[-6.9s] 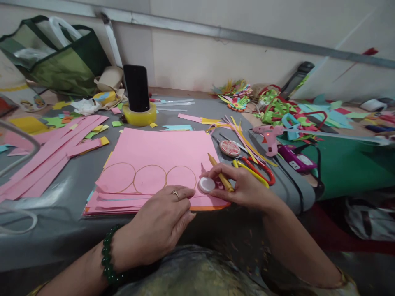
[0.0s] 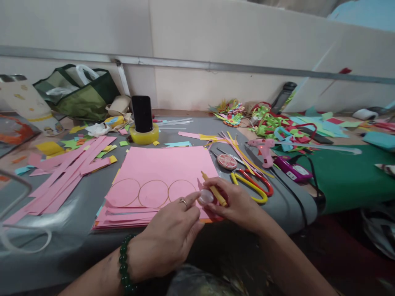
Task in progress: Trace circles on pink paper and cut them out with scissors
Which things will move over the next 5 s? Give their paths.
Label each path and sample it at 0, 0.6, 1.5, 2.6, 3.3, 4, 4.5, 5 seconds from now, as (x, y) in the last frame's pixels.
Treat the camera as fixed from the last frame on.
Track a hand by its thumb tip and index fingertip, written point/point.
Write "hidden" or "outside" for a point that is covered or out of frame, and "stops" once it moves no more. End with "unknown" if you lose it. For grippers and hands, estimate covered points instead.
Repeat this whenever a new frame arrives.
small white bottle cap: (206, 197) (201, 181) stops
yellow pen: (214, 189) (207, 173) (209, 176) (208, 176) (213, 148) (208, 158) (211, 169) (208, 170)
left hand: (201, 221)/(201, 225) (197, 221)/(199, 228) (199, 220)/(199, 229) (205, 220)/(202, 224) (208, 213)/(208, 202) (217, 208)/(212, 196) (198, 216)/(198, 219) (196, 219)/(198, 218)
right hand: (208, 204)/(204, 188) (202, 187)/(197, 173) (203, 186)/(199, 175) (204, 186)/(199, 176) (204, 150)/(202, 156) (201, 163)/(199, 162) (204, 187)/(202, 176) (203, 187)/(200, 177)

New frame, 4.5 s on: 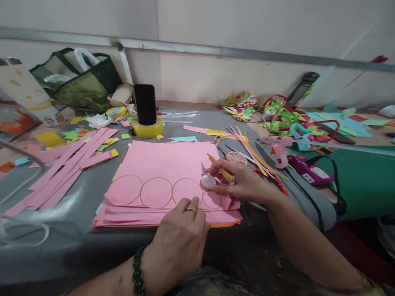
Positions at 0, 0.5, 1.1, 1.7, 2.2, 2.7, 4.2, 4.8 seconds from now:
yellow pen: (220, 169) (217, 170) (216, 171) (216, 172) (217, 173) (217, 173) (212, 155) (233, 198)
left hand: (204, 221)/(204, 223) (202, 223)/(203, 222) (202, 223)/(203, 222) (201, 223)/(204, 222) (207, 220)/(207, 218) (213, 209)/(212, 199) (227, 206)/(222, 205) (214, 178)/(203, 190)
right hand: (212, 188)/(209, 176) (210, 189)/(207, 177) (210, 188)/(207, 180) (210, 187)/(208, 182) (210, 188)/(207, 183) (210, 186)/(208, 182) (204, 154)/(210, 160) (222, 191)/(223, 198)

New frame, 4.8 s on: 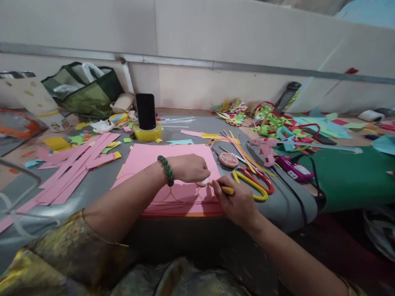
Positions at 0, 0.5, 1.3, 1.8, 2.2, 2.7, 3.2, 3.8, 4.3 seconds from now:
pink paper sheet with traced circles: (170, 166) (169, 170) (172, 166) (176, 173) stops
small white bottle cap: (203, 181) (203, 177) (214, 166) (221, 159) (204, 157) (208, 165) (226, 132) hidden hidden
yellow pen: (223, 189) (212, 186) (211, 166) (238, 150) (217, 145) (219, 153) (236, 122) (236, 118) (189, 150)
left hand: (207, 173)/(198, 184) (207, 172)/(199, 180) (207, 175)/(199, 187) (172, 138)/(171, 153) (154, 126)/(158, 137) (100, 127)/(113, 138) (173, 164)/(171, 177) (160, 140)/(163, 144) (168, 153)/(169, 156)
right hand: (214, 184)/(215, 190) (202, 183)/(202, 186) (202, 182)/(201, 173) (220, 160)/(227, 152) (201, 157)/(206, 148) (205, 166)/(208, 159) (224, 134)/(227, 127) (234, 109)/(218, 123) (188, 139)/(177, 146)

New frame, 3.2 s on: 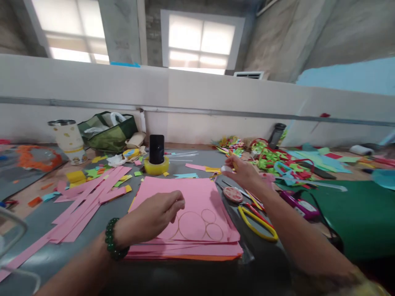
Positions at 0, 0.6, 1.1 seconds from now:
yellow pen: (233, 160) (233, 159) (196, 188)
left hand: (183, 201)/(181, 213) (171, 177)/(172, 180) (177, 190)/(177, 192)
right hand: (224, 171)/(226, 165) (230, 152)/(218, 162) (195, 178)/(185, 184)

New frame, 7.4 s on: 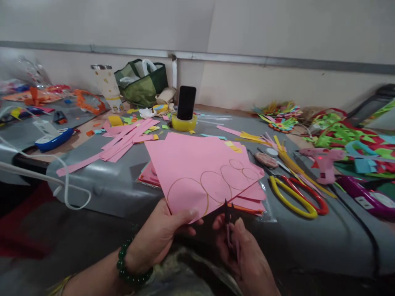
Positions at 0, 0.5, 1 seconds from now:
pink paper sheet with traced circles: (197, 171) (204, 166) (203, 167)
small dark-bladed scissors: (230, 224) (235, 239) (274, 295)
left hand: (202, 209)/(202, 203) (211, 199)/(209, 194) outside/(202, 238)
right hand: (234, 217)/(215, 222) (237, 227)/(223, 238) (242, 284)/(218, 294)

